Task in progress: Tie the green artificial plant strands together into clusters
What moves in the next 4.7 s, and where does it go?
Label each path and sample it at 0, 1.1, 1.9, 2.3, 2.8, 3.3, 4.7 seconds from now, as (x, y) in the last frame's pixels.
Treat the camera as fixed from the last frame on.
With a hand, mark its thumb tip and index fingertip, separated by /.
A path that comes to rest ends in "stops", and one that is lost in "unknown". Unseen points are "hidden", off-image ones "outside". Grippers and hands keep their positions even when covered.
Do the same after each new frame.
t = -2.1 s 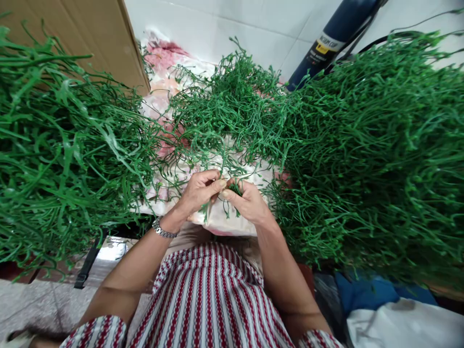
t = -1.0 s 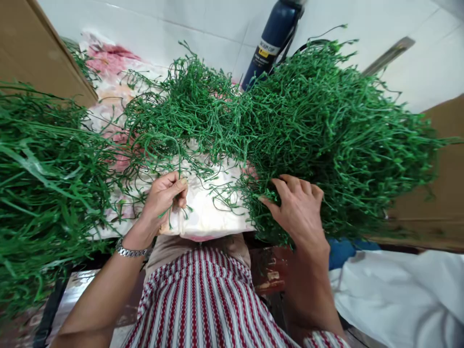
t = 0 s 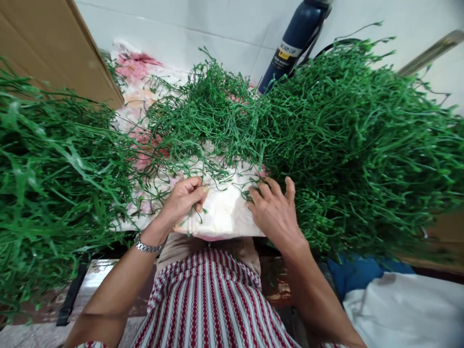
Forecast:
thin green plastic plant strand: (201, 193) (216, 212) (215, 211) (212, 210) hidden hidden hidden
branched green plastic plant strand: hidden hidden hidden hidden hidden (212, 192) (193, 203)
left hand: (210, 188)/(202, 196) (218, 196)/(215, 202) (219, 194)/(217, 197) (211, 191)/(209, 197) (207, 184)/(206, 193) (220, 203)/(222, 204) (199, 205)/(201, 213)
right hand: (250, 198)/(250, 189) (223, 213)/(219, 202) (210, 215)/(206, 208) (210, 215)/(207, 217) (219, 227)/(217, 229) (296, 195)/(295, 183) (203, 258)/(199, 240)

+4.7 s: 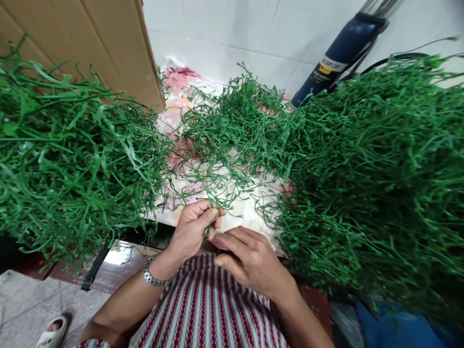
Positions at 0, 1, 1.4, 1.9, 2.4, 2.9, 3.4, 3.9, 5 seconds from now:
branched green plastic plant strand: (215, 205) (230, 217) (230, 213) (219, 217) (219, 220) (218, 225) (215, 230) (216, 228) (206, 235)
left hand: (221, 208)/(221, 216) (220, 227)/(212, 238) (223, 211)/(233, 206) (209, 199)/(215, 197) (216, 202)/(219, 208) (223, 209)/(223, 212) (221, 212)/(224, 217) (219, 208)/(226, 209) (225, 218)/(216, 224)
right hand: (218, 259)/(215, 241) (244, 208)/(238, 205) (237, 211)/(230, 203) (244, 222)/(244, 210) (248, 213)/(238, 205) (231, 213)/(227, 206) (229, 214)/(227, 208) (232, 211)/(224, 205) (224, 217)/(236, 229)

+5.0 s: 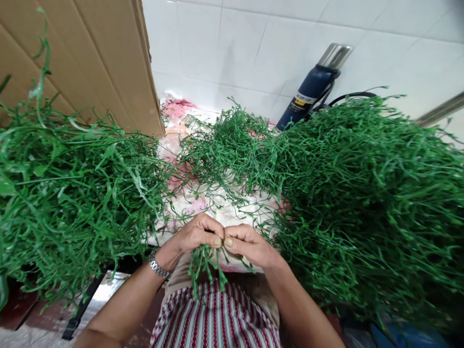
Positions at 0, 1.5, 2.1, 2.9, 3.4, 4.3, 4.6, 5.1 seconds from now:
branched green plastic plant strand: (208, 259) (206, 265) (206, 262) (209, 241) (212, 242) (204, 257) (207, 251) (216, 241)
left hand: (225, 240)/(217, 247) (223, 252)/(218, 259) (219, 247)/(223, 250) (213, 221)/(218, 217) (215, 223)/(221, 223) (218, 237)/(206, 246) (218, 223)/(217, 233) (218, 220)/(220, 222)
right hand: (224, 240)/(236, 250) (228, 246)/(230, 253) (230, 238)/(226, 245) (235, 217)/(230, 216) (221, 227)/(219, 224) (216, 238)/(224, 246) (231, 220)/(231, 233) (226, 215)/(223, 222)

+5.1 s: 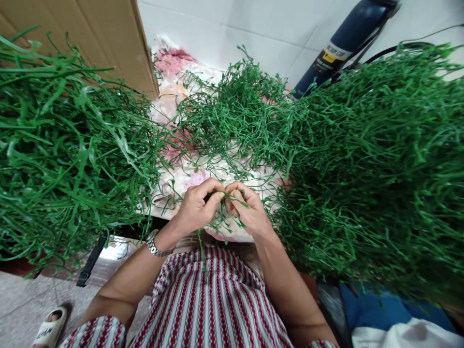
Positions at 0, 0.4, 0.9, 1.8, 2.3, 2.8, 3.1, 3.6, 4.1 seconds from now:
branched green plastic plant strand: (218, 215) (217, 219) (212, 225) (203, 233) (202, 236) (211, 234) (207, 238) (217, 234) (215, 229)
small bunch of green plastic sprigs: hidden (235, 197) (232, 202) (229, 208) (230, 216) (234, 206) (233, 210) (237, 202) (231, 203)
left hand: (221, 193)/(223, 196) (221, 193)/(222, 198) (222, 195)/(223, 198) (218, 204)/(212, 213) (223, 220)/(210, 227) (223, 207)/(212, 214) (223, 215)/(206, 220) (226, 205)/(209, 217) (221, 201)/(217, 211)
right hand: (230, 189)/(226, 196) (226, 200)/(227, 197) (222, 201)/(219, 198) (224, 208)/(219, 207) (221, 219)/(224, 223) (228, 207)/(224, 211) (221, 220)/(228, 223) (229, 199)/(226, 210) (219, 208)/(227, 212)

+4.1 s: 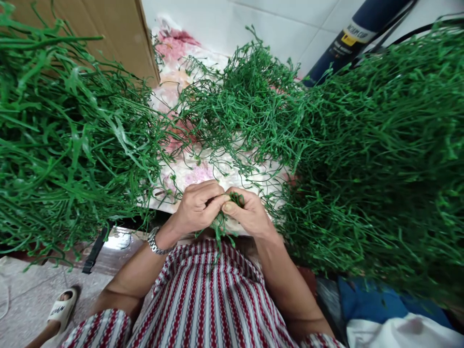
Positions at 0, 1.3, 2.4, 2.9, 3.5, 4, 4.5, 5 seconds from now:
branched green plastic plant strand: (219, 225) (219, 203) (216, 209) (217, 217) (209, 232) (210, 234) (218, 215) (209, 230)
small bunch of green plastic sprigs: (236, 199) (281, 186) (236, 200) (237, 201) (240, 212) (253, 223) (240, 198) (238, 211)
left hand: (226, 197)/(221, 207) (222, 175)/(219, 186) (220, 196)/(224, 195) (221, 196)/(224, 201) (231, 216)/(221, 225) (223, 216)/(218, 223) (225, 192)/(226, 193) (228, 208)/(220, 217)
right hand: (223, 204)/(231, 208) (272, 182)/(266, 184) (223, 200)/(222, 199) (223, 202)/(224, 202) (228, 218)/(233, 222) (246, 227)/(243, 232) (225, 200)/(225, 192) (228, 213)/(236, 219)

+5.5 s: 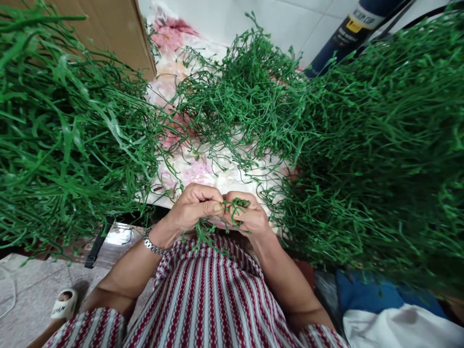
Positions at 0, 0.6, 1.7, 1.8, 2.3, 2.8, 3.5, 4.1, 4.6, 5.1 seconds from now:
branched green plastic plant strand: (209, 227) (212, 223) (237, 207) (238, 206) (239, 199) (237, 202) (234, 202) (235, 206) (228, 202) (229, 206)
small bunch of green plastic sprigs: (239, 205) (281, 215) hidden hidden hidden hidden hidden hidden hidden hidden
left hand: (226, 205)/(220, 215) (220, 194)/(214, 204) (245, 189)/(242, 195) (245, 188)/(244, 191) (231, 201)/(231, 201) (229, 201)/(228, 205) (225, 199)/(228, 199) (225, 204)/(224, 205) (221, 202)/(221, 201) (222, 202)/(222, 203)
right hand: (231, 208)/(232, 213) (268, 210)/(263, 219) (256, 210)/(250, 204) (240, 206)/(238, 204) (242, 202)/(241, 203) (238, 204)/(243, 209) (236, 203)/(236, 201) (232, 205)/(231, 206) (228, 205)/(228, 202) (233, 205)/(231, 205)

